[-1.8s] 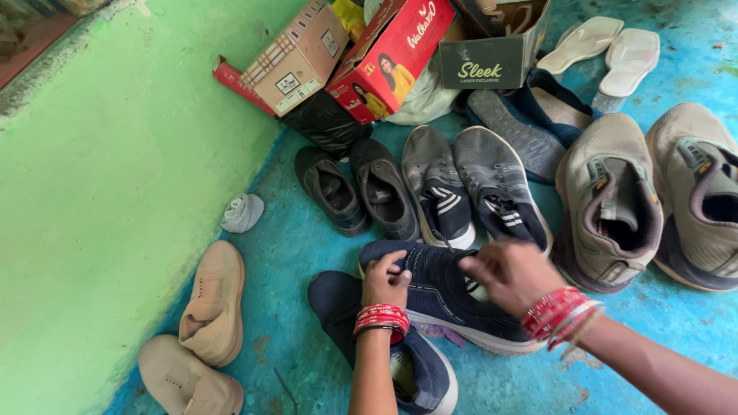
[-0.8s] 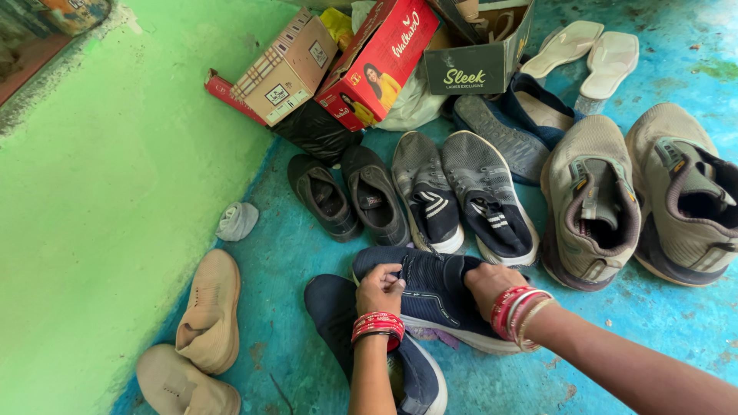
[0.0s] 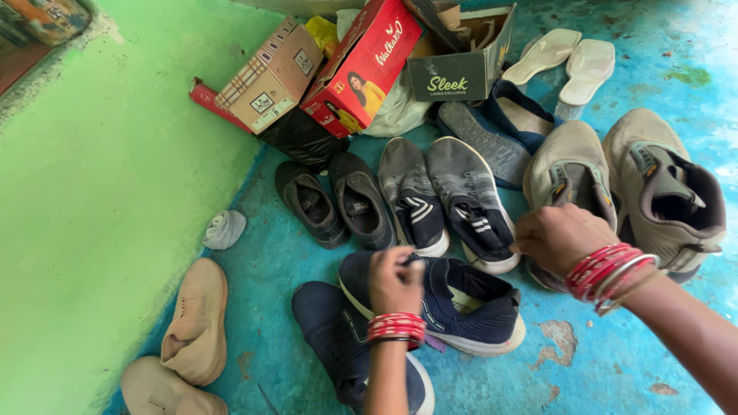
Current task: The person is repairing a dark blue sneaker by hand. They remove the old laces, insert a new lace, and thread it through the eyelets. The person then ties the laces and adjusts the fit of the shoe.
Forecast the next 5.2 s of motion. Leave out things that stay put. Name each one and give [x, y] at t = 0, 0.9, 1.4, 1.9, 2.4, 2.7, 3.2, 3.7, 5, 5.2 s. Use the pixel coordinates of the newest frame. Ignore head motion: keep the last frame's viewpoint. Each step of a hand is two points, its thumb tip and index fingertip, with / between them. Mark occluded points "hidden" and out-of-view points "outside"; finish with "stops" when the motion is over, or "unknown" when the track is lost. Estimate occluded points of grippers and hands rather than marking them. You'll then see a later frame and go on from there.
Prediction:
dark blue sneaker: [436, 302] [437, 301] [439, 304] [439, 304] [439, 304] [439, 304] [439, 304] [429, 301] [424, 313] [425, 313]
dark shoelace: [473, 258] [490, 226] [447, 258] [464, 213] [509, 201] [478, 221] [469, 217] hidden hidden hidden
left hand: [421, 265]/[411, 251] [465, 282]/[432, 259] [413, 214]/[409, 220] [442, 227]/[446, 210] [481, 262]/[485, 255] [482, 186]/[484, 189] [453, 210]/[455, 203] [375, 288]/[368, 275] [398, 311]/[390, 295] [396, 311]/[389, 293]
right hand: [518, 250]/[523, 247] [526, 162]/[516, 158] [463, 282]/[456, 256] [483, 202]/[474, 203] [576, 160]/[554, 143] [478, 230]/[458, 199] [486, 222]/[480, 220] [456, 284]/[456, 281] [437, 307]/[434, 307] [437, 308]/[433, 306]

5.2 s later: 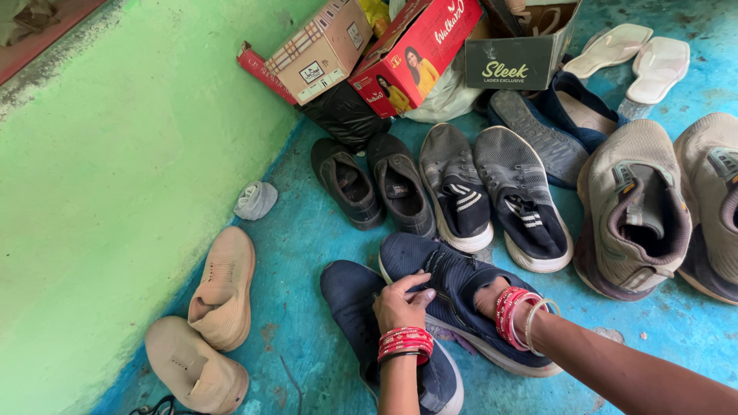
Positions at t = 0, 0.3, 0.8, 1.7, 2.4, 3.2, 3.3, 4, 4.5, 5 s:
dark blue sneaker: [464, 297] [463, 296] [460, 295] [514, 280] [515, 277] [513, 274] [514, 272] [496, 265] [492, 266] [507, 262]
dark shoelace: hidden hidden hidden hidden hidden hidden hidden [470, 247] [445, 252] [424, 252]
left hand: [433, 293]/[426, 274] [434, 292]/[428, 272] [437, 295]/[429, 277] [506, 284]/[503, 259] [507, 286]/[485, 271] [511, 282]/[497, 270] [500, 276]/[495, 269] [469, 264]/[468, 240] [413, 236]/[423, 241] [304, 198]/[318, 206]
right hand: [469, 296]/[464, 293] [469, 295]/[463, 291] [459, 288]/[454, 280] [510, 286]/[493, 264] [497, 283]/[486, 271] [502, 275]/[491, 267] [499, 272]/[490, 266] [497, 264]/[492, 264] [503, 259]/[492, 260] [512, 250]/[500, 252]

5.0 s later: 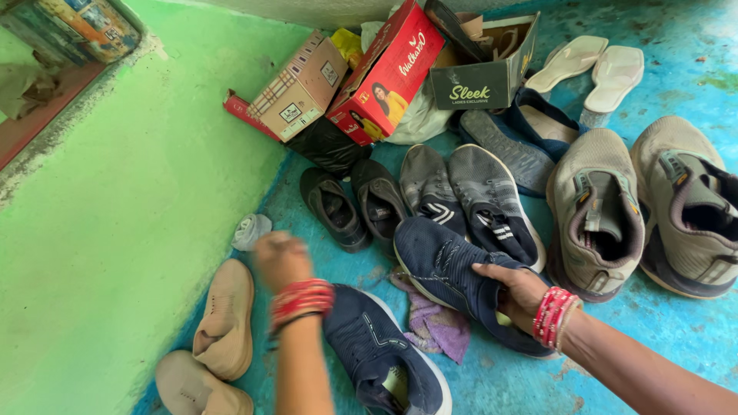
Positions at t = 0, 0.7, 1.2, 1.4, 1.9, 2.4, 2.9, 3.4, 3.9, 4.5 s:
dark shoelace: [398, 276] [403, 275] [431, 258] [449, 258] [447, 254] hidden hidden hidden hidden hidden
left hand: [279, 234]/[293, 241] [362, 279]/[359, 272] [415, 254]/[424, 245] [439, 263]/[449, 244] [438, 289]/[443, 259] [443, 253]/[449, 244] [448, 250]/[452, 250] [460, 236]/[456, 221] [459, 260]/[450, 232] [459, 261]/[456, 245]
right hand: [478, 268]/[470, 270] [471, 280]/[488, 273] [469, 276]/[459, 260] [468, 277]/[456, 257] [472, 271]/[459, 259] [473, 264]/[468, 258] [464, 276]/[478, 271] [469, 284]/[482, 281] [479, 292]/[474, 280] [507, 293]/[491, 269]

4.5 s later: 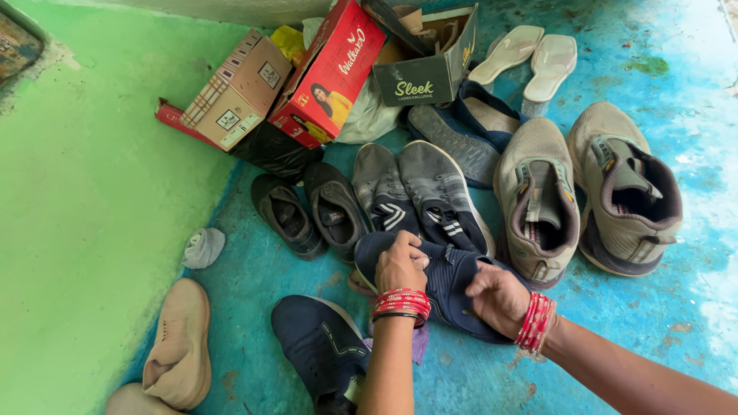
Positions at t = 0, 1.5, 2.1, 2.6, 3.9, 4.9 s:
dark blue sneaker: [443, 281] [444, 289] [402, 299] [407, 298] [419, 302] [423, 299]
dark shoelace: hidden [422, 278] [469, 224] [475, 213] [417, 268] [423, 265]
left hand: [422, 260]/[416, 245] [388, 269]/[350, 262] [338, 298]/[311, 306] [345, 295]/[314, 286] [396, 290]/[390, 280] [384, 272]/[383, 271]
right hand: [469, 288]/[452, 266] [486, 285]/[485, 276] [565, 154]/[573, 155] [560, 125]/[562, 125] [434, 301]/[437, 304] [437, 297]/[439, 301]

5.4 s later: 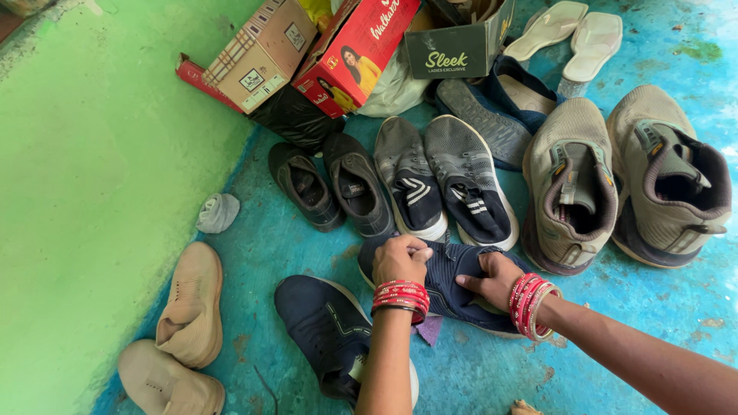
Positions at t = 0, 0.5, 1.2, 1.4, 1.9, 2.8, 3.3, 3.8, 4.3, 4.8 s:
dark blue sneaker: [443, 281] [444, 282] [441, 280] [443, 279] [444, 280] [444, 280] [443, 282] [464, 285] stops
dark shoelace: [445, 247] [444, 248] hidden hidden hidden hidden hidden [491, 234] [518, 216] [506, 236]
left hand: [429, 250]/[423, 248] [418, 246]/[415, 253] [425, 256]/[420, 258] [424, 253]/[418, 255] [425, 251]/[418, 253] [416, 256]/[411, 257] [410, 259]/[409, 259] [478, 236]/[471, 233] [480, 234]/[478, 225] [506, 233]/[514, 203]
right hand: [458, 281]/[465, 287] [477, 289]/[456, 275] [456, 268]/[459, 262] [453, 258]/[453, 259] [449, 257]/[449, 258] [471, 280]/[460, 259] [477, 294]/[470, 286] [496, 231]/[496, 231] [540, 212]/[538, 213] [537, 260]/[526, 255]

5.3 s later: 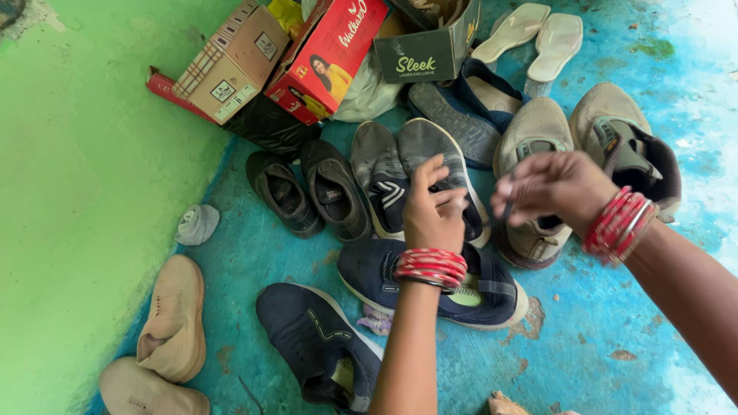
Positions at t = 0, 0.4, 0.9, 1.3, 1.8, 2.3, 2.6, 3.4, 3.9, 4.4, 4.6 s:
dark blue sneaker: [436, 286] [436, 286] [436, 286] [430, 292] [298, 290] [315, 287] [358, 297] [375, 277] [364, 290] [361, 289] [358, 294]
dark blue sneaker: [321, 348] [321, 348] [321, 348] [321, 348] [321, 348] [321, 348] [321, 348] [317, 357] [273, 382] outside outside
dark shoelace: [503, 217] [499, 217] [503, 201] [438, 242] [320, 260] hidden hidden hidden hidden hidden hidden
left hand: [457, 202]/[441, 164] [487, 234]/[483, 235] [510, 233]/[506, 228] [430, 276]/[414, 260] [294, 238]/[296, 241] [300, 239]/[304, 233] [349, 250]/[351, 247] [374, 320]/[375, 315] [309, 345]/[306, 344] [327, 315]/[331, 316] [331, 302]/[335, 300]
right hand: [511, 189]/[508, 191] [527, 180]/[541, 185] [509, 131]/[493, 153] [469, 215]/[453, 228] [335, 272]/[347, 286] [356, 261]/[365, 266] [393, 265]/[399, 267] [399, 269]/[389, 264] [371, 286]/[366, 277] [367, 281]/[364, 271] [378, 283]/[375, 286]

